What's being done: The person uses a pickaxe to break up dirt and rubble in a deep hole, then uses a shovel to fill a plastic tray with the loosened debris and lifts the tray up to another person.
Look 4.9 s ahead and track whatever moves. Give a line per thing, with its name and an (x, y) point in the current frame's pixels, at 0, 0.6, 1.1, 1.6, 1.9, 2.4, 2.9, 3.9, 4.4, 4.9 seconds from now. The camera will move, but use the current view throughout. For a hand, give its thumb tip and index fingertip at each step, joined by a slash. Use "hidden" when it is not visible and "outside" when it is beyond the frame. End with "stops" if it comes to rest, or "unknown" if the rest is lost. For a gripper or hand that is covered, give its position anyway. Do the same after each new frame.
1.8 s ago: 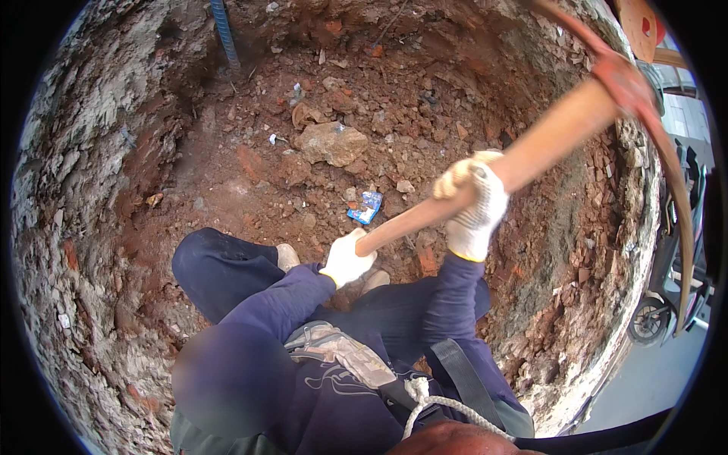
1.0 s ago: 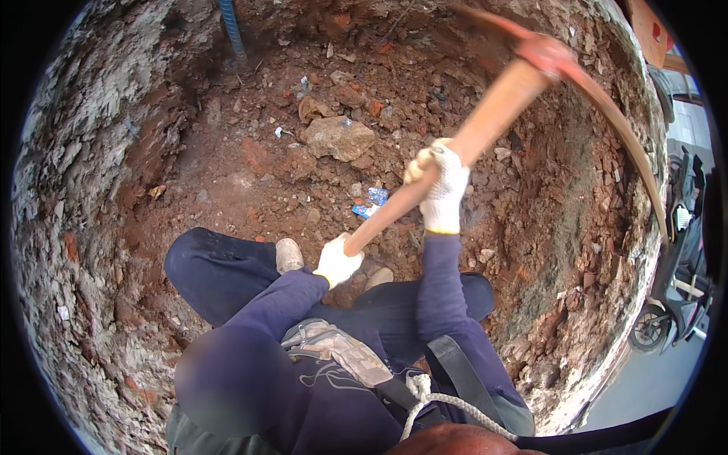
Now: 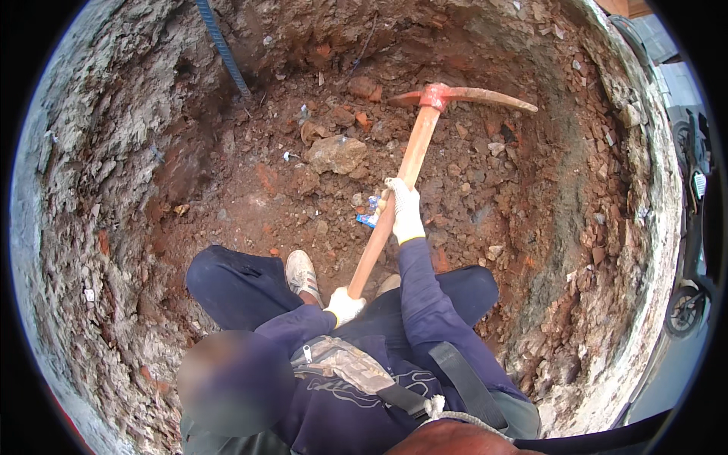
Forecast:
red-headed pickaxe with wooden handle: (411, 165) (402, 132) (474, 188) (388, 144) (462, 191) (409, 155) (468, 179) (340, 113) (380, 156) (448, 147)
left hand: (364, 295)/(357, 291) (356, 262)/(347, 258) (367, 285)/(360, 277) (351, 281)/(344, 278) (363, 289)/(357, 283) (363, 285)/(358, 286) (373, 281)/(366, 274) (313, 271)/(302, 271) (348, 288)/(338, 285) (376, 333)/(363, 326)
right hand: (395, 175)/(394, 179) (391, 141)/(387, 145) (434, 203)/(434, 201) (374, 152)/(373, 161) (429, 208)/(429, 206) (396, 160)/(392, 167) (451, 178)/(444, 182) (320, 167)/(331, 163) (360, 173)/(369, 175) (403, 196)/(414, 185)

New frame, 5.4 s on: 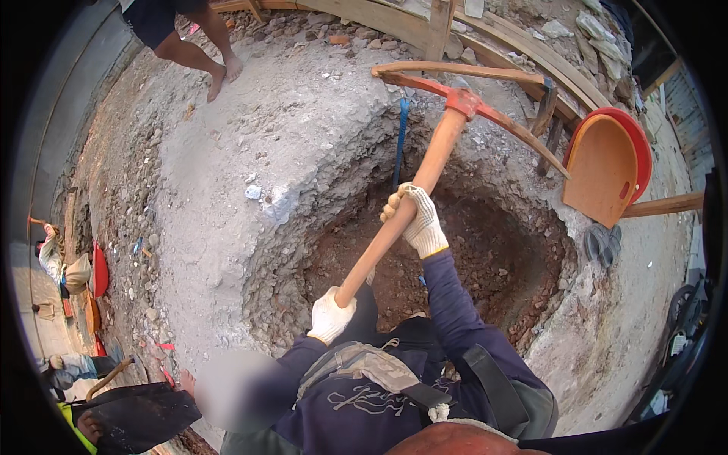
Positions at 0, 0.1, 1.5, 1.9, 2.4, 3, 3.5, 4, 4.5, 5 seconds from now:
red-headed pickaxe with wooden handle: (423, 182) (360, 138) (309, 154) stops
orange plastic scoop tray: (601, 171) (601, 171) (601, 171) (601, 171) (596, 169) (609, 213) (440, 317) (380, 287) (384, 289) (389, 282)
left hand: (355, 299)/(345, 293) (311, 265)/(300, 259) (411, 158)/(407, 142) (507, 117)/(503, 113) (581, 136)/(569, 137) (580, 150)/(575, 155) (416, 289)/(403, 285) (315, 206)/(309, 201) (311, 207)/(307, 203) (489, 131)/(491, 113)
right hand: (412, 187)/(404, 191) (351, 141)/(347, 144) (411, 281)/(418, 272) (436, 293)/(433, 294) (297, 222)/(300, 227) (393, 272)/(389, 277) (404, 312)/(402, 314) (382, 321)/(383, 322) (366, 316)/(369, 320) (329, 338)/(328, 336)

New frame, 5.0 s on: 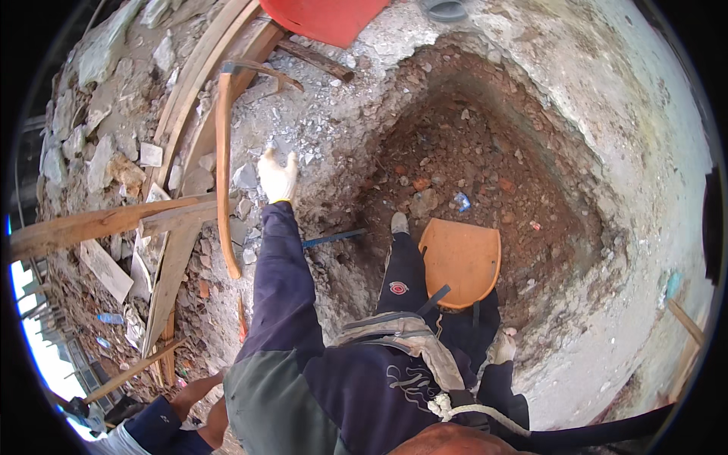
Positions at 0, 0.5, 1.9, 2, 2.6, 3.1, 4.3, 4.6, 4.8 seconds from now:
orange plastic scoop tray: (460, 262) (460, 262) (466, 254) (461, 254) (457, 263) (491, 255) stops
hoe-like shovel with wooden handle: (223, 165) (225, 159) (495, 218) (495, 217) (490, 213) (496, 230) (500, 257) (506, 237) (509, 217)
left hand: (295, 155)/(274, 150) (236, 147)/(229, 145) (461, 253)/(456, 238) (464, 253)/(459, 237) (467, 254)/(462, 241) (424, 260)/(429, 242) (431, 198)/(437, 196) (460, 186)/(463, 185) (469, 149)/(475, 151)
right hand: (504, 332)/(501, 331) (482, 329)/(484, 331) (488, 255)/(495, 259) (486, 261)/(495, 264) (483, 279)/(489, 275) (492, 219)/(489, 221) (502, 256)/(502, 251) (508, 246)/(503, 241) (500, 224)/(497, 220)

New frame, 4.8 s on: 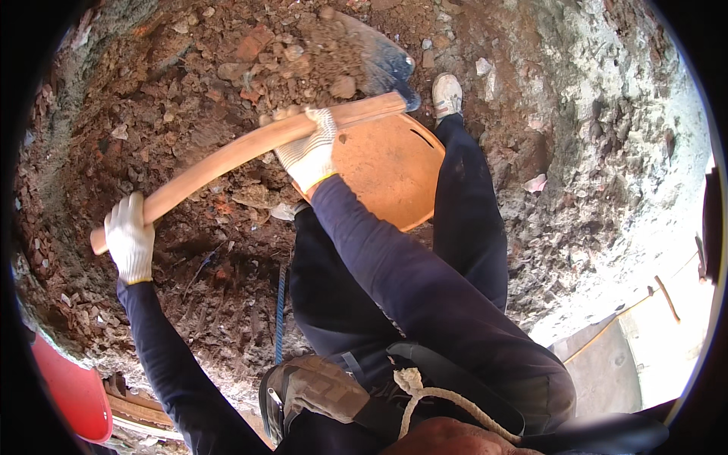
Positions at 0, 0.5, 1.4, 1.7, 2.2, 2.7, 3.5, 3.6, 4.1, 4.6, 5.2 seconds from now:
hoe-like shovel with wooden handle: (279, 134) (373, 98) (303, 50) (303, 157) (287, 72) (377, 93) (244, 168) (239, 180) (288, 162) (394, 171) (371, 177)
left hand: (140, 213)/(141, 197) (258, 170)/(252, 158) (241, 162)/(232, 158) (270, 294)/(263, 293) (246, 204)/(237, 204) (287, 181)/(275, 175) (282, 300)/(273, 300) (299, 318)/(290, 320) (370, 286)/(359, 290) (361, 293)/(346, 288) (399, 309)/(383, 307)
right hand: (313, 107)/(301, 114) (384, 70)/(373, 71) (324, 0)/(316, 12) (284, 155)/(286, 162) (289, 30)/(284, 44) (372, 64)/(367, 69) (223, 98)/(233, 108) (210, 126)/(221, 131) (249, 132)/(257, 133) (412, 63)/(404, 80) (363, 123)/(355, 135)

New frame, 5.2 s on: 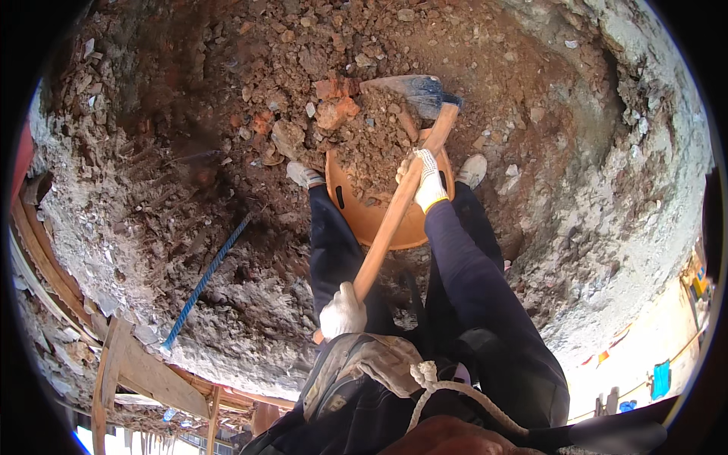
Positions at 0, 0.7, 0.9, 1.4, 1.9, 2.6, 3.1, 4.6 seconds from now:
hoe-like shovel with wooden handle: (407, 188) (400, 145) (396, 155) (418, 219) (339, 101) (321, 113) (330, 132) (413, 158)
left hand: (359, 302)/(347, 292) (341, 235)/(334, 225) (371, 281)/(360, 273) (366, 343)/(356, 337) (363, 232)/(353, 229) (398, 229)/(392, 230) (385, 246)/(379, 246) (455, 276)/(447, 275)
right hand: (422, 151)/(410, 155) (425, 97)/(417, 106) (400, 106)/(397, 116) (415, 192)/(415, 198) (306, 80)/(317, 78) (286, 91)/(297, 89) (298, 105)/(306, 102) (374, 190)/(380, 183)

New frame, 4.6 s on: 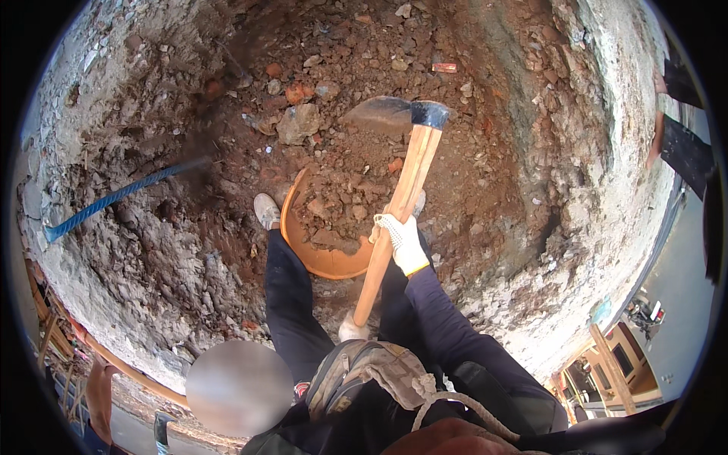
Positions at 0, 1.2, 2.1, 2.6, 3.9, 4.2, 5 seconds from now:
hoe-like shovel with wooden handle: (400, 210) (402, 188) (371, 175) (388, 189) (402, 145) (416, 192) (360, 171)
left hand: (364, 317)/(356, 313) (345, 283)/(340, 279) (359, 295)/(350, 291) (381, 279)/(368, 269) (373, 262)/(363, 256) (356, 285)/(351, 281) (365, 298)/(356, 296)
right hand: (381, 214)/(383, 213) (391, 175)/(395, 174) (364, 151)/(365, 159) (383, 139)/(386, 140) (396, 125)/(394, 132) (398, 185)/(402, 181) (346, 136)/(347, 144)

